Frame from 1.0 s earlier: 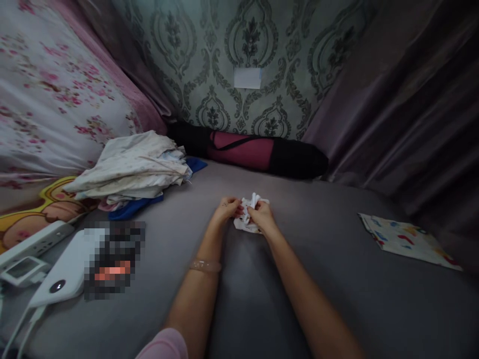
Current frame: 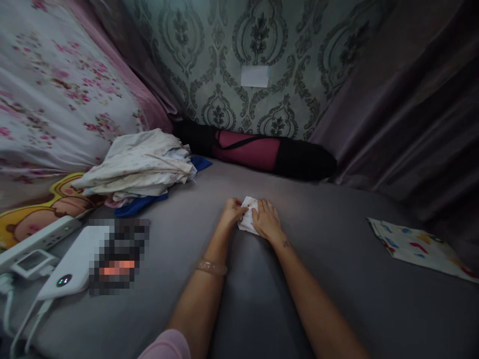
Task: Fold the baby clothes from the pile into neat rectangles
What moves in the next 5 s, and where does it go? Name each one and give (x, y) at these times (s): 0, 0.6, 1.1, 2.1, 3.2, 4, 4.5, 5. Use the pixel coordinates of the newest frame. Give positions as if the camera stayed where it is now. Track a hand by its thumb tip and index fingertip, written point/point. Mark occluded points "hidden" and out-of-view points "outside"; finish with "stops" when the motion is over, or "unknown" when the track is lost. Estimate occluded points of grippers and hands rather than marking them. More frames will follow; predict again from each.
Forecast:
small white dotted baby garment: (250, 214) (255, 214) (255, 216) (266, 199) (270, 221) (280, 228) (275, 228) (279, 216)
left hand: (246, 209)/(243, 206) (236, 199)/(235, 201) unknown
right hand: (254, 209)/(259, 199) (244, 207)/(250, 195) (251, 206)/(252, 197) (311, 211)/(305, 208) (315, 215)/(311, 214) (307, 216)/(304, 216) (281, 225)/(290, 237) (294, 212)/(288, 216)

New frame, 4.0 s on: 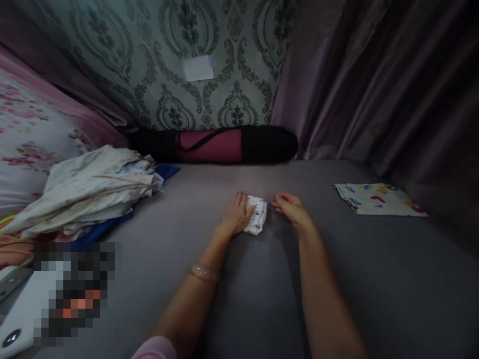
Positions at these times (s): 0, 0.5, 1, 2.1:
small white dotted baby garment: (254, 214) (249, 216) (247, 204) (388, 190)
left hand: (252, 206)/(245, 195) (245, 205)/(240, 205) (246, 197)/(245, 190) (236, 203)/(239, 200)
right hand: (276, 197)/(273, 197) (254, 212)/(264, 220) (260, 196)/(257, 201) (402, 192)/(404, 188)

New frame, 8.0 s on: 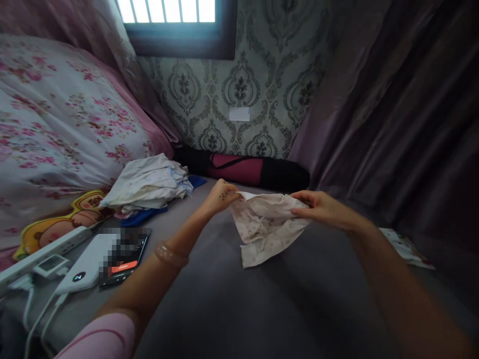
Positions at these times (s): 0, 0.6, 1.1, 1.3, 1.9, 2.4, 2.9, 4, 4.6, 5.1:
long-sleeved patterned baby shirt: (267, 224) (276, 191) (279, 196) (277, 198) (281, 203) (281, 190) (286, 190) (284, 204) (273, 193) (280, 196)
left hand: (241, 197)/(241, 196) (241, 158)/(242, 161) (251, 170)/(251, 165) (249, 162)/(246, 168) (259, 155)/(258, 159) (258, 156)/(254, 163) (258, 150)/(260, 152) (251, 157)/(250, 162) (252, 155)/(251, 158) (246, 159)/(250, 154)
right hand: (292, 209)/(287, 204) (316, 154)/(309, 155) (314, 159)/(309, 163) (315, 162)/(311, 164) (318, 157)/(316, 157) (319, 162)/(318, 161) (324, 153)/(322, 154) (312, 167)/(314, 171) (313, 163)/(312, 165) (325, 172)/(325, 166)

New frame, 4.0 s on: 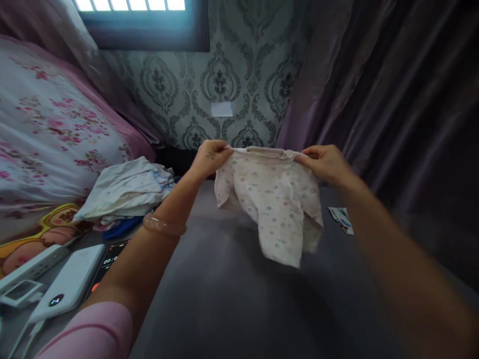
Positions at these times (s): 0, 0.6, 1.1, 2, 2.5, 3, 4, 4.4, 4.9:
long-sleeved patterned baby shirt: (271, 197) (259, 187) (265, 190) (256, 245) (254, 250) (253, 246) (258, 243) (259, 243) (259, 247)
left hand: (234, 153)/(233, 158) (234, 150)/(234, 154) (229, 156)/(233, 150) (235, 201)/(236, 202) (236, 203)/(236, 204) (237, 201)/(236, 202) (265, 204)/(262, 206) (267, 207)/(271, 204) (272, 207)/(271, 204)
right hand: (295, 159)/(297, 162) (295, 154)/(295, 156) (307, 162)/(307, 156) (281, 206)/(283, 205) (274, 210)/(277, 210) (273, 207)/(276, 208) (301, 235)/(307, 240) (333, 231)/(336, 235) (344, 234)/(344, 237)

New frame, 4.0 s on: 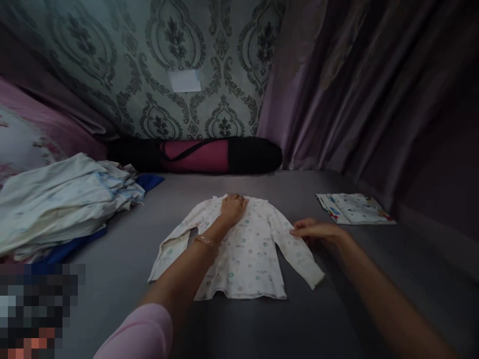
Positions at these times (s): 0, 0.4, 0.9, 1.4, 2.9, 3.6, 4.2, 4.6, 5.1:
left hand: (247, 200)/(244, 201) (250, 202)/(255, 198) (256, 201)/(255, 198) (256, 202)/(260, 202) (206, 201)/(207, 201) (181, 231)/(179, 233) (143, 230)/(146, 225) (131, 231)/(140, 220) (134, 229)/(122, 234)
right hand: (289, 235)/(296, 238) (324, 227)/(327, 230) (334, 225)/(333, 227) (341, 228)/(339, 228) (269, 216)/(267, 208) (210, 207)/(220, 196) stops

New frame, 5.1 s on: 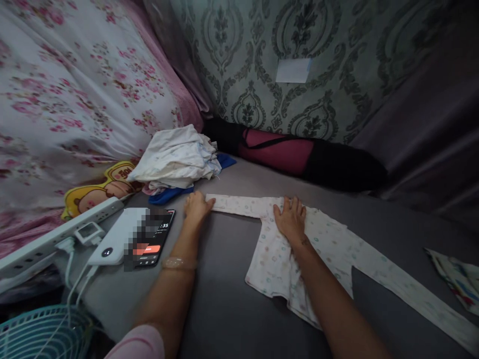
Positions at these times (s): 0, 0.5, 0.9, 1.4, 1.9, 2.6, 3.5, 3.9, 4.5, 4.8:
left hand: (213, 199)/(203, 198) (211, 188)/(209, 187) (209, 189)/(207, 189) (211, 186)/(204, 183) unknown
right hand: (277, 206)/(287, 198) (270, 204)/(282, 199) (267, 204)/(275, 197) (268, 204)/(277, 196) (365, 294)/(357, 298) (351, 327)/(358, 338) (361, 286)/(358, 297) (347, 278)/(346, 279) (326, 257)/(328, 244) (306, 268)/(309, 247)

